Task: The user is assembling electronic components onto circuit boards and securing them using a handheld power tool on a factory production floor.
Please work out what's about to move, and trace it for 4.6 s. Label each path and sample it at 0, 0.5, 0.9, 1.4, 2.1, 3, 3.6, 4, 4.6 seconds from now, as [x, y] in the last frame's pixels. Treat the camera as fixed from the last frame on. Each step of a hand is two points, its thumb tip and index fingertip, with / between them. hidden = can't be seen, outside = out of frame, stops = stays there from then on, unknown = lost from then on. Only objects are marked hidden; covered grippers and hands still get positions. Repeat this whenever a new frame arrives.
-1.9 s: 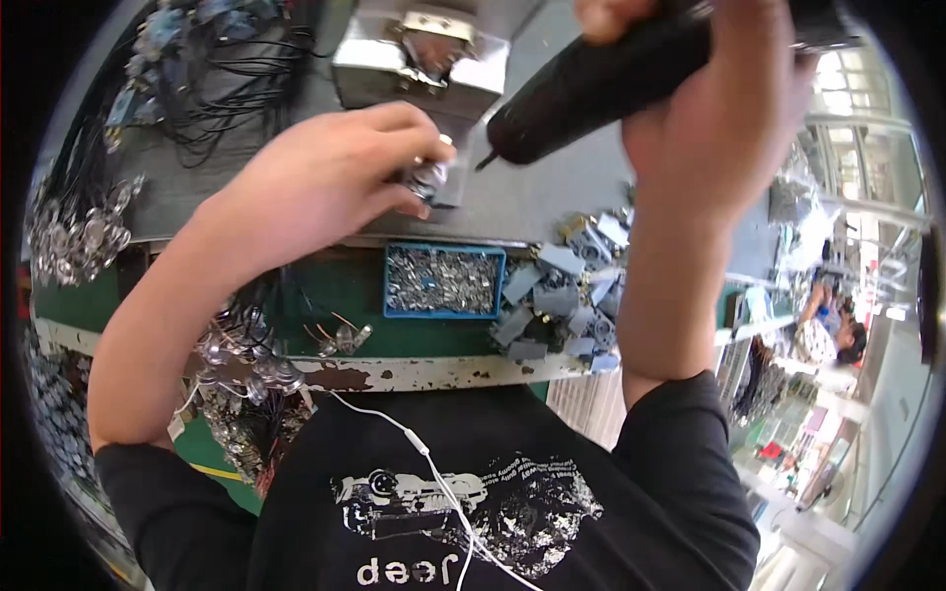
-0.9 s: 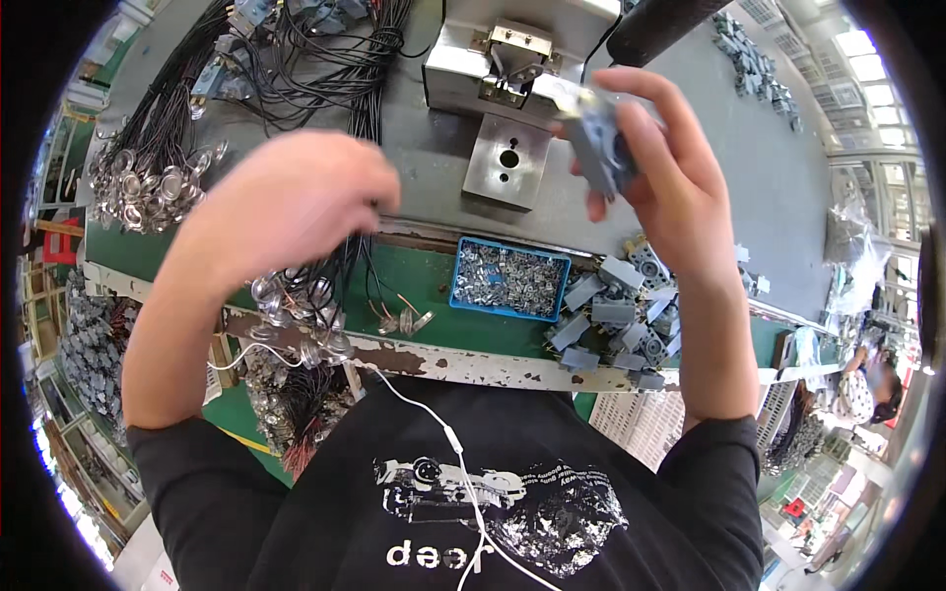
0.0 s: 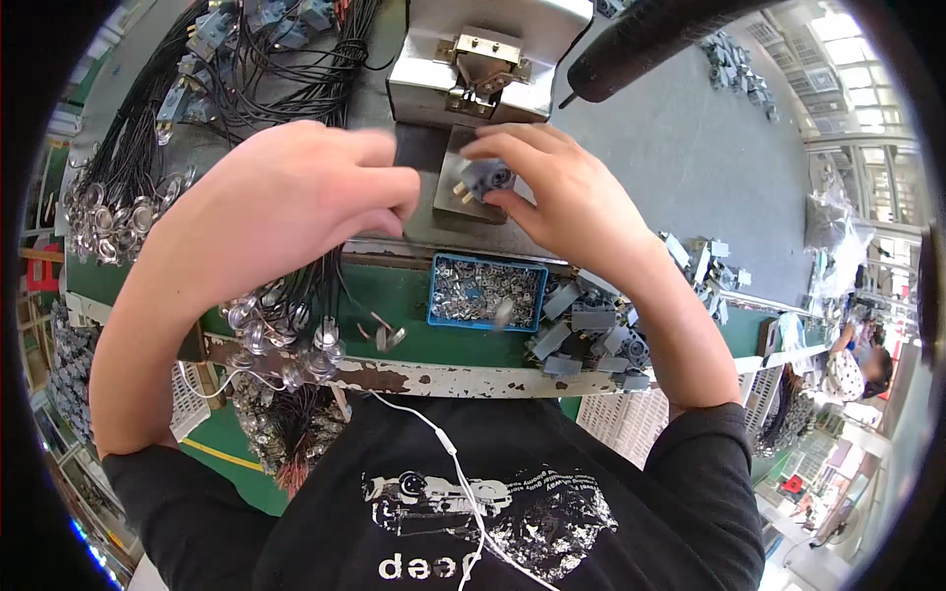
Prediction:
metal disc with black wire: [504, 312] [488, 319] [489, 319] [488, 317] [445, 303] [541, 166] [527, 223] [507, 225] [478, 221]
left hand: [377, 236]/[364, 219] [393, 281]/[389, 256] [393, 281]/[394, 258] [390, 281]/[398, 259] [409, 263]/[415, 239] [454, 224]/[459, 206] [433, 216]/[461, 206] [435, 229]/[471, 229] [432, 241]/[465, 210]
right hand: [492, 192]/[470, 141] [494, 209]/[487, 159] [478, 204]/[489, 152] [484, 209]/[494, 167] [466, 273]/[472, 200] [536, 178]/[527, 144] [511, 253]/[506, 187] [506, 238]/[481, 202] [506, 223]/[510, 139]

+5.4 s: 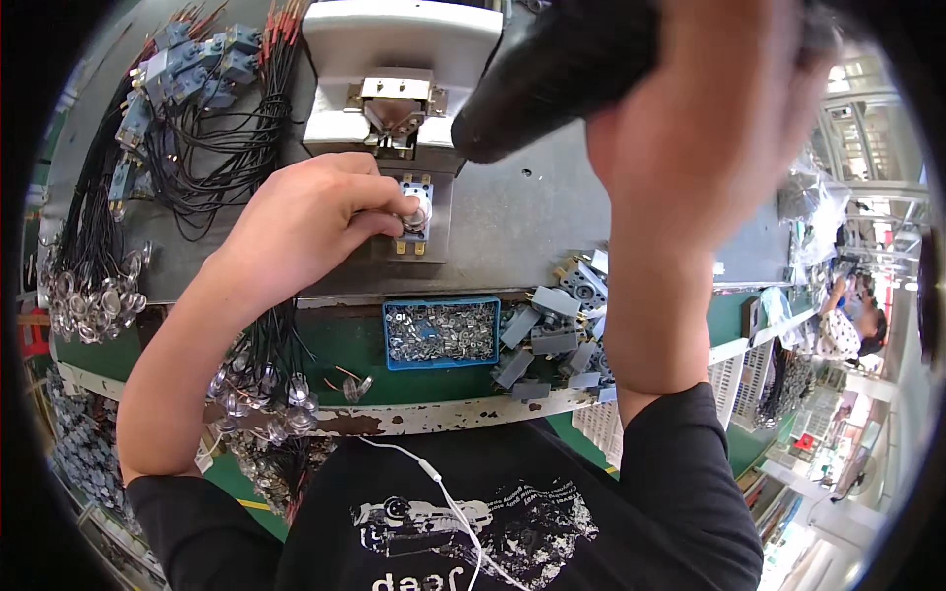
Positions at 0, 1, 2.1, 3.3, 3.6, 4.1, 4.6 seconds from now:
black electric screwdriver: [606, 62] outside [478, 24] [566, 5] outside [567, 37] [603, 83]
left hand: [390, 227]/[401, 210] [398, 231]/[403, 217] [397, 233]/[398, 215] [433, 360]/[438, 350] [434, 353]/[442, 346] [405, 256]/[404, 247] [405, 239]/[403, 199]

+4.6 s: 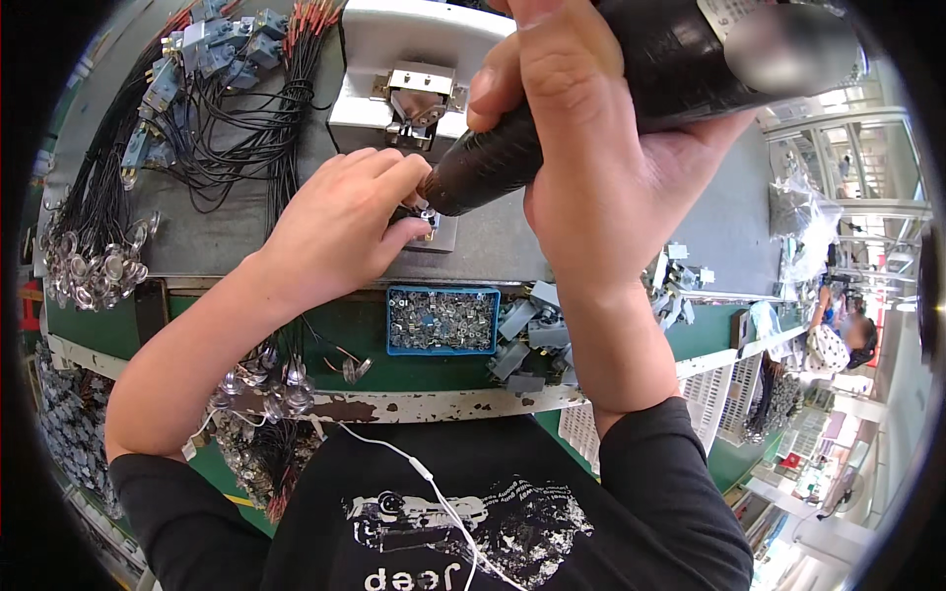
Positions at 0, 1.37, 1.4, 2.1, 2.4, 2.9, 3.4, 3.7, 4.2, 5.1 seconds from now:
black electric screwdriver: [613, 86] [605, 76] [606, 76] [577, 68] [575, 65] [506, 69] [534, 79] [542, 91] [503, 73] [566, 76]
left hand: [415, 225]/[418, 185] [416, 224]/[424, 178] [416, 224]/[424, 178] [415, 224]/[421, 178] [416, 224]/[423, 177] [408, 230]/[406, 186] [412, 230]/[390, 215] [417, 234]/[398, 213] [413, 228]/[414, 190] [417, 227]/[421, 182]
right hand: outside [448, 0]/outside outside [441, 4]/outside [441, 8]/outside [372, 52]/outside [367, 73]/outside [360, 86]/outside [352, 56]/outside [345, 71]/outside

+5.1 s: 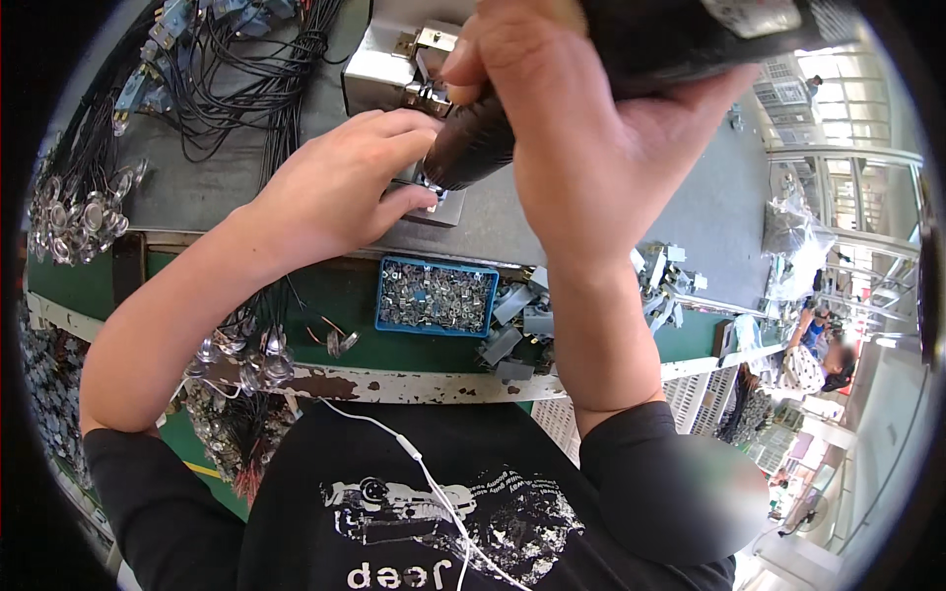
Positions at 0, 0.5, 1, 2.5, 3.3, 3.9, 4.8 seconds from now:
black electric screwdriver: [606, 59] [638, 75] [614, 53] [514, 42] [545, 60] [612, 42] [612, 42]
blue-gray switch housing: [430, 188] [430, 186] [428, 189] [423, 189] [385, 142] [361, 117] hidden
metal disc with black wire: [426, 179] [427, 177] [423, 182] hidden [361, 134] [335, 110] hidden
left hand: [417, 197]/[427, 151] [422, 199]/[432, 146] [417, 213]/[434, 151] [420, 197]/[422, 146] [349, 196]/[375, 108] [323, 186]/[338, 66] [174, 24]/outside
right hand: outside [379, 20]/outside [379, 11]/outside outside outside/[827, 59] [380, 154]/[384, 58] [630, 264]/[627, 220]

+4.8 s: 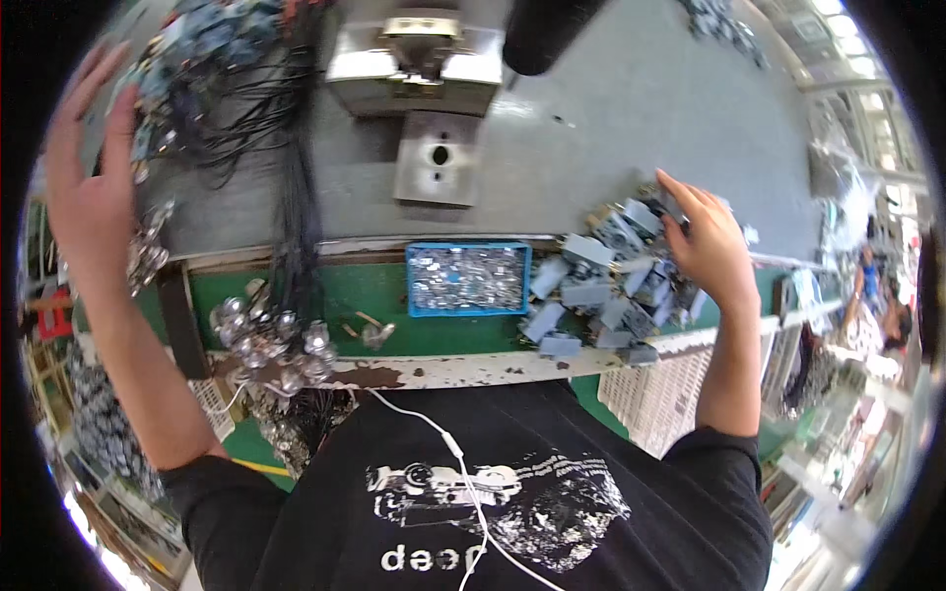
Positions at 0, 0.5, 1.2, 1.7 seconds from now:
blue-gray switch housing: hidden [512, 161] [448, 151] [443, 146]
left hand: [160, 75]/[158, 31] [298, 245]/[302, 233] [288, 291]/[280, 272] [277, 276]/[273, 265]
right hand: [673, 222]/[664, 175] [519, 214]/[512, 100] [453, 180]/[460, 119] [408, 335]/[352, 306]

